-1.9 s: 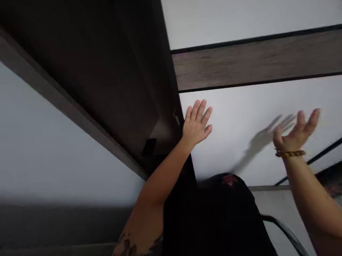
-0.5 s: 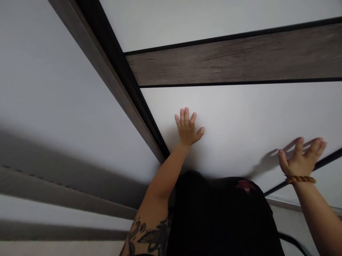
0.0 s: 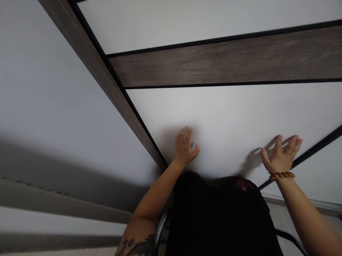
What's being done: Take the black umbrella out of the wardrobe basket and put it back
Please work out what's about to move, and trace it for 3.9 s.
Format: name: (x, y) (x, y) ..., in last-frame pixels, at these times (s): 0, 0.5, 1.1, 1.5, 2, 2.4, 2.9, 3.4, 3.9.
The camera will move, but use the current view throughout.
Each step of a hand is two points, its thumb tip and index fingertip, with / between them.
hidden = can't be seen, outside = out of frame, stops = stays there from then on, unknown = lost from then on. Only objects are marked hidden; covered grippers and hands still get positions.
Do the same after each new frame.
left hand: (196, 144)/(191, 129) (210, 167)/(203, 152) (206, 177)/(202, 161) (207, 179)/(202, 161) (204, 169)/(192, 159) (204, 169)/(193, 159) (204, 169)/(194, 158) (204, 170)/(195, 159) (202, 170)/(192, 159)
right hand: (261, 149)/(280, 136) (260, 149)/(280, 135) (233, 183)/(235, 166) (234, 183)/(237, 165) (233, 180)/(241, 165) (233, 180)/(240, 164) (233, 180)/(239, 164) (232, 178)/(239, 164) (235, 176)/(246, 165)

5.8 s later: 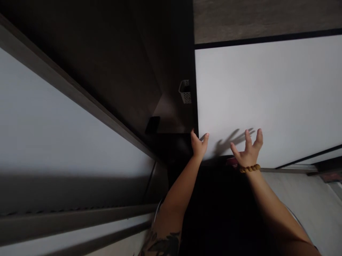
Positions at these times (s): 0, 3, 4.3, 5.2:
white sliding wardrobe door with wood stripe: (265, 85) (287, 129) stops
white perforated plastic basket: (186, 92) (196, 94) (199, 114) (199, 114)
black folded umbrella: hidden (197, 92) (202, 112) (222, 187)
left hand: (207, 134)/(193, 127) (183, 104)/(181, 103) (177, 134)/(173, 130) (191, 155)/(197, 155)

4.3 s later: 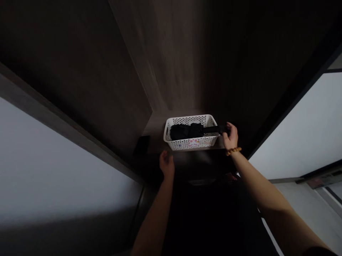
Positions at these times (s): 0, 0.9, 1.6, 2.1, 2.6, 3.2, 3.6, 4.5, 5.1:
white sliding wardrobe door with wood stripe: (305, 132) (305, 132) outside outside outside (323, 103) (308, 109) (284, 110) (281, 112)
black folded umbrella: (194, 131) (223, 214) (213, 189) hidden hidden hidden hidden hidden hidden
left hand: (171, 155)/(167, 151) (187, 178)/(193, 177) (205, 193)/(203, 187) (282, 168)/(286, 150) (288, 162)/(284, 137) (271, 161)/(270, 139) (275, 160)/(275, 142) (268, 171)/(275, 155) (278, 169)/(273, 178)
right hand: (222, 132)/(224, 122) (247, 239)/(246, 228) (253, 149)/(276, 135) unknown

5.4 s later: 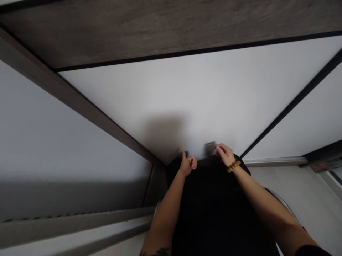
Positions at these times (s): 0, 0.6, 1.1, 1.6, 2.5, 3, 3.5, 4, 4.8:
white sliding wardrobe door with wood stripe: (200, 82) (200, 82) (200, 82) (204, 83) (215, 82) (222, 82) (231, 83) (238, 84) (259, 85)
left hand: (183, 149)/(191, 163) (190, 152)/(195, 164) (189, 152)/(176, 144) (190, 154)/(179, 144) (191, 152)/(181, 141) (193, 156)/(186, 143) (193, 158)/(190, 145) (193, 156)/(184, 144) (198, 157)/(195, 147)
right hand: (216, 147)/(213, 149) (220, 148)/(217, 162) (222, 149)/(230, 137) (218, 150)/(219, 138) (222, 150)/(222, 137) (215, 152)/(216, 138) (213, 154)/(213, 140) (216, 152)/(222, 138) (209, 156)/(206, 142)

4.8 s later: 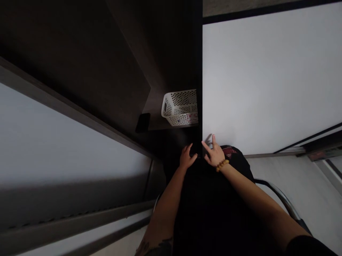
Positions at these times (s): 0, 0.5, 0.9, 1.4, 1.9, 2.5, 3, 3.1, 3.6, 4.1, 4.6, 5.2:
white sliding wardrobe door with wood stripe: (267, 71) (281, 76) (295, 80) (301, 87) (315, 90) (325, 96) (322, 96) stops
white perforated plastic basket: (183, 108) (183, 108) (183, 108) (183, 108) (183, 108) (183, 108) (183, 108) (183, 108) (183, 108) (195, 89) (178, 83) (176, 78)
black folded umbrella: hidden hidden hidden hidden hidden (224, 190) (210, 151) (201, 120) (193, 99) (192, 102) (186, 91) (184, 80)
left hand: (195, 154)/(192, 144) (197, 156)/(198, 148) (197, 155)/(197, 150) (196, 156)/(198, 151) (213, 190)/(210, 171) (213, 203)/(214, 178) (203, 158)/(203, 141) (199, 131)/(194, 113) (191, 104)/(191, 91) (183, 101)/(174, 94) (176, 88)/(168, 84) (171, 77)/(166, 74)
right hand: (207, 154)/(203, 140) (213, 153)/(212, 137) (215, 153)/(219, 137) (218, 148)/(231, 135) (225, 144)/(240, 133) (235, 145)/(248, 134) (230, 161)/(232, 152) (227, 164)/(228, 153) (224, 158)/(224, 146) (201, 101)/(211, 87) (188, 86)/(196, 78) (181, 76)/(188, 70)

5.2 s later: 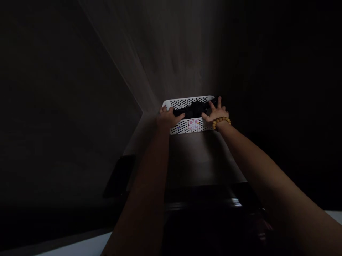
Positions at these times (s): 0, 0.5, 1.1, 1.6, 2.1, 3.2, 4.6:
white sliding wardrobe door with wood stripe: (336, 217) (336, 217) (336, 217) (336, 217) outside outside (279, 120)
black folded umbrella: (194, 110) (193, 106) (188, 108) (194, 111) (194, 111) (194, 111) hidden
left hand: (183, 115)/(172, 109) (176, 108)/(169, 100) (188, 178)/(182, 159) (189, 232)/(182, 203) outside unknown
right hand: (199, 113)/(210, 102) (196, 109)/(206, 99) (193, 111)/(197, 94) unknown

